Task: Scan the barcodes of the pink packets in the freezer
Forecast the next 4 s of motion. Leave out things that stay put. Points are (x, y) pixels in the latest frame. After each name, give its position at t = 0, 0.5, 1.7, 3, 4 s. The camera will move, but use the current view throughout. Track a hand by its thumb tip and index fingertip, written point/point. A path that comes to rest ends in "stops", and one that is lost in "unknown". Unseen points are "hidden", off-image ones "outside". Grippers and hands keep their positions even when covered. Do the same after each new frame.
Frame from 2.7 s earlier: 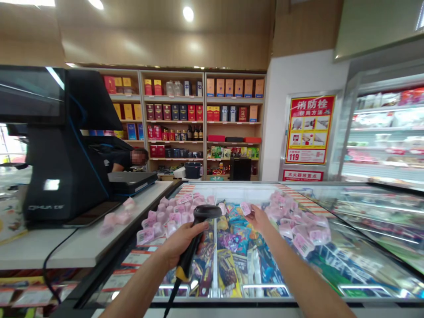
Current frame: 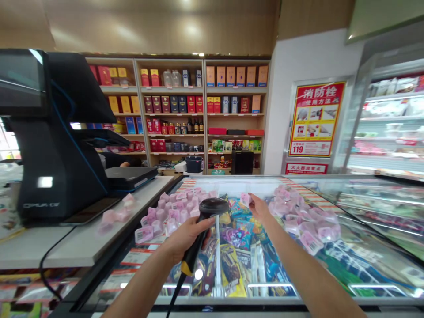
black and yellow barcode scanner: (202, 228) (197, 225) (187, 223) (208, 222) (196, 220)
small pink packet: (245, 200) (243, 199) (212, 196) hidden hidden
small pink packet: hidden hidden hidden (254, 199) (225, 203)
left hand: (215, 219)/(212, 228) (208, 215)/(205, 225) (200, 214)/(197, 224) (222, 216)/(217, 229) (208, 209)/(206, 218)
right hand: (252, 195)/(248, 194) (249, 195)/(249, 195) (208, 202)/(213, 194) (257, 195)/(257, 195) (226, 200)/(225, 197)

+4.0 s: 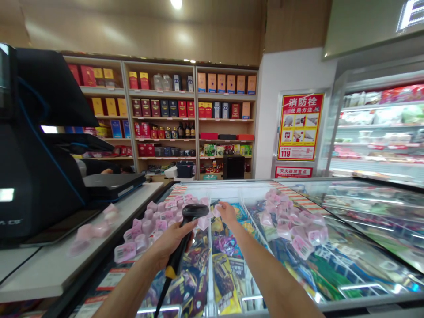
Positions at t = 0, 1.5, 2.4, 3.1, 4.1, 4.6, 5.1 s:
black and yellow barcode scanner: (185, 232) (196, 233) (186, 234) (200, 237) (200, 237) (190, 237) (208, 239)
small pink packet: hidden (240, 204) (228, 209) hidden hidden hidden hidden
small pink packet: hidden hidden hidden hidden (231, 209) (219, 210) hidden
left hand: (199, 219)/(197, 229) (206, 220)/(205, 233) (200, 221)/(194, 232) (212, 226)/(209, 242) (213, 228)/(208, 242) (203, 224)/(198, 239) (221, 227)/(215, 239)
right hand: (218, 207)/(217, 204) (244, 198)/(243, 200) (229, 203)/(229, 204) (278, 228)/(273, 228) (237, 206)/(236, 208) (222, 211)/(223, 204) (287, 221)/(283, 217)

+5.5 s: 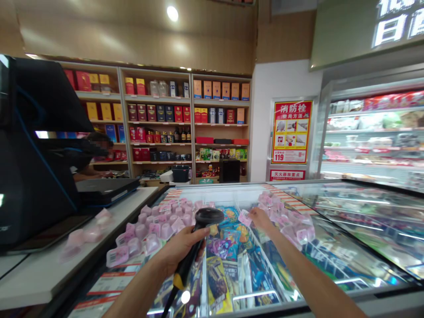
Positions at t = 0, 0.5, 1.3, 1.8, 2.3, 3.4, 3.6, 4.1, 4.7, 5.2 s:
black and yellow barcode scanner: (197, 239) (189, 240) (198, 237) (180, 241) (172, 241) (192, 249) (198, 247) (172, 245) (196, 246) (194, 244)
small pink packet: (245, 218) (228, 222) (232, 214) (214, 215) hidden hidden hidden hidden hidden hidden
small pink packet: hidden hidden hidden hidden hidden (243, 217) (238, 216) (224, 218) hidden hidden
left hand: (209, 228)/(205, 238) (202, 230)/(200, 239) (209, 227)/(205, 237) (193, 229)/(188, 243) (186, 229)/(183, 243) (208, 238)/(204, 250) (211, 237)/(208, 250) (188, 232)/(184, 243) (208, 237)/(205, 251) (208, 234)/(203, 245)
right hand: (250, 215)/(248, 216) (231, 221)/(231, 217) (232, 218)/(230, 212) (225, 214)/(229, 205) (204, 213)/(209, 203) (245, 219)/(242, 216) (241, 218)/(239, 215) (222, 220)/(223, 213) (256, 225)/(256, 217) (251, 225)/(248, 213)

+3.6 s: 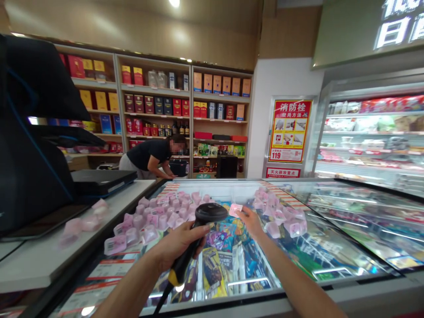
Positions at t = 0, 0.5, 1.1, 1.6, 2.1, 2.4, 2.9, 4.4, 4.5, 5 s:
black and yellow barcode scanner: (197, 237) (172, 234) (195, 236) (193, 233) (194, 237) (178, 231) (187, 230) (188, 229) (188, 229) (196, 231)
small pink packet: (235, 210) (221, 211) hidden hidden hidden hidden hidden hidden hidden hidden
small pink packet: hidden hidden hidden (244, 212) (228, 207) (220, 210) hidden hidden hidden hidden
left hand: (210, 227)/(206, 239) (187, 223)/(183, 233) (207, 228)/(204, 240) (207, 225)/(202, 235) (207, 228)/(202, 243) (193, 219)/(186, 233) (200, 220)/(197, 230) (202, 219)/(197, 228) (202, 218)/(197, 229) (209, 220)/(206, 230)
right hand: (238, 212)/(236, 208) (219, 213)/(220, 207) (252, 219)/(253, 211) (247, 218)/(245, 207) (230, 213)/(229, 198) (221, 213)/(220, 204) (244, 209)/(243, 201) (219, 213)/(220, 201) (216, 214)/(217, 200) (259, 206)/(252, 205)

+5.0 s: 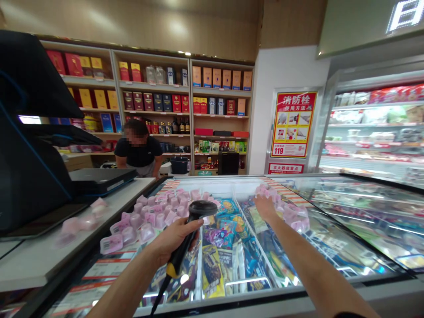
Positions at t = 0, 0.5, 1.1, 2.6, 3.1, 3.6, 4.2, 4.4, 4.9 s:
black and yellow barcode scanner: (191, 231) (203, 230) (193, 225) (204, 226) (198, 227) (195, 227) (190, 223) (190, 222) (212, 222)
small pink packet: hidden (247, 201) (236, 207) hidden hidden hidden hidden hidden hidden
small pink packet: hidden hidden hidden (250, 205) (233, 206) (234, 205) (228, 204) (219, 207) hidden
left hand: (204, 219)/(202, 229) (218, 221)/(214, 229) (207, 215)/(206, 223) (218, 216)/(214, 226) (211, 220)/(206, 233) (209, 218)/(203, 230) (204, 214)/(200, 227) (204, 210)/(199, 223) (226, 212)/(221, 224)
right hand: (260, 203)/(253, 202) (252, 198)/(247, 198) (240, 205)/(238, 202) (254, 211)/(253, 195) (237, 212)/(238, 197) (236, 210)/(237, 196) (229, 210)/(233, 196) (218, 213)/(222, 199) (280, 220)/(280, 209)

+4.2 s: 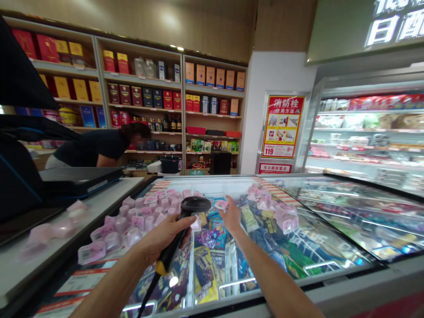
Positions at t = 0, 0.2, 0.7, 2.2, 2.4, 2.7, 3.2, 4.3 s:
black and yellow barcode scanner: (183, 227) (183, 225) (206, 225) (189, 231) (179, 229) (170, 231) (183, 236) (185, 232)
small pink packet: (221, 205) (211, 208) hidden hidden hidden hidden hidden hidden
small pink packet: hidden hidden hidden (226, 204) (216, 204) (203, 205) hidden hidden
small pink packet: hidden hidden hidden (268, 224) (268, 224) (268, 224) (268, 224) (225, 207)
left hand: (197, 216)/(193, 230) (197, 213)/(192, 226) (220, 214)/(215, 226) (202, 220)/(196, 233) (194, 217)/(189, 230) (187, 220)/(180, 230) (198, 224)/(194, 237) (199, 222)/(194, 235)
right hand: (222, 210)/(226, 197) (211, 215)/(215, 199) (272, 220)/(272, 209) (230, 203)/(227, 203) unknown

